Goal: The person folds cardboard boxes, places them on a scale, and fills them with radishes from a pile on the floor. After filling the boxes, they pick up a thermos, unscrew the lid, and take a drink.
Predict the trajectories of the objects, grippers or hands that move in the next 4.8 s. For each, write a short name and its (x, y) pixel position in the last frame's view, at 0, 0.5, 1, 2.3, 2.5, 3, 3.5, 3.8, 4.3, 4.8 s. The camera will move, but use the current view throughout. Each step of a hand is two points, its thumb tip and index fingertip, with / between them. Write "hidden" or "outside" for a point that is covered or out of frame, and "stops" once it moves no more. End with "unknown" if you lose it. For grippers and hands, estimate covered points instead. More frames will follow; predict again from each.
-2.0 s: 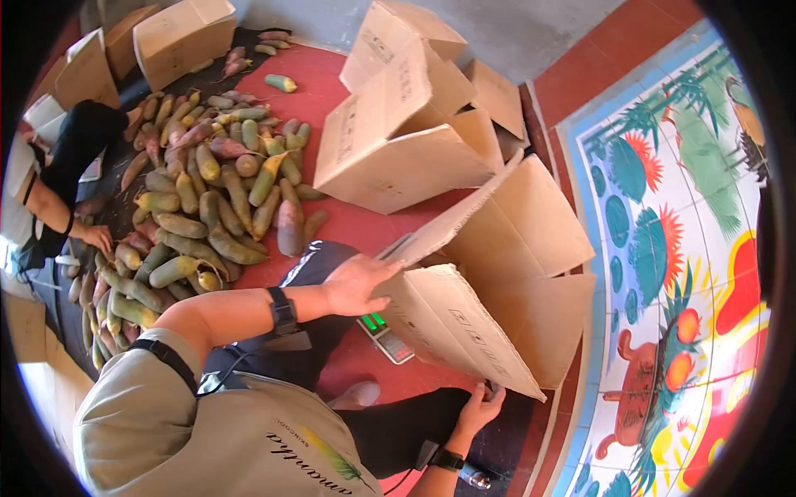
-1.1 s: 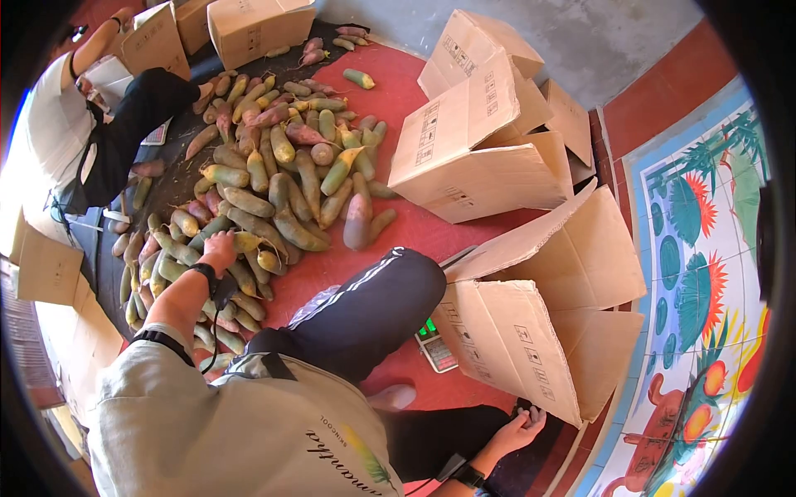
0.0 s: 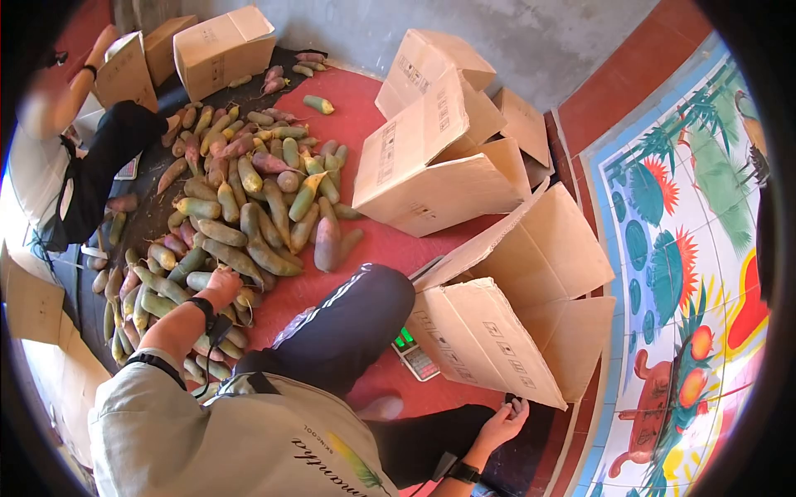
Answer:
bunch of yellow-green radishes: (245, 297) (243, 294) (233, 295) (247, 283) (251, 295) (252, 308) (252, 304) (261, 295) (425, 203) (605, 304)
left hand: (234, 294)/(233, 290) (246, 268)/(237, 267) (225, 267)/(218, 271) (235, 257)/(231, 260) (236, 278)/(235, 280) (239, 296)/(234, 294) (236, 298)/(233, 296) (246, 285)/(246, 279) (411, 119)/(384, 159) (665, 200)/(642, 234)

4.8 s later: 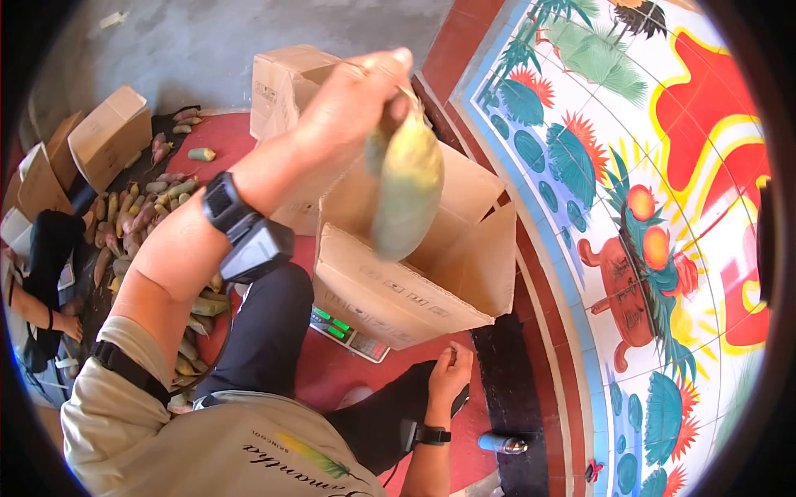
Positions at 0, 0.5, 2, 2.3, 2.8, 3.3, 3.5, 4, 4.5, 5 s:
bunch of yellow-green radishes: (405, 184) (439, 194) hidden hidden hidden hidden hidden hidden hidden hidden
olive-green radish: hidden hidden hidden hidden hidden (137, 319) (137, 319) (137, 319) (137, 319) (158, 312)
left hand: (405, 59)/(405, 102) (476, 91)/(463, 125) (318, 189)/(322, 181) (232, 250)/(233, 250) (193, 340)/(191, 335) (167, 372)/(162, 361) (169, 372)/(164, 360) (172, 341)/(166, 326) (175, 345)/(165, 329) (171, 333)/(159, 328)
right hand: (451, 350)/(453, 344) (451, 349)/(453, 343) (434, 341)/(444, 333) (436, 342)/(443, 336) stops

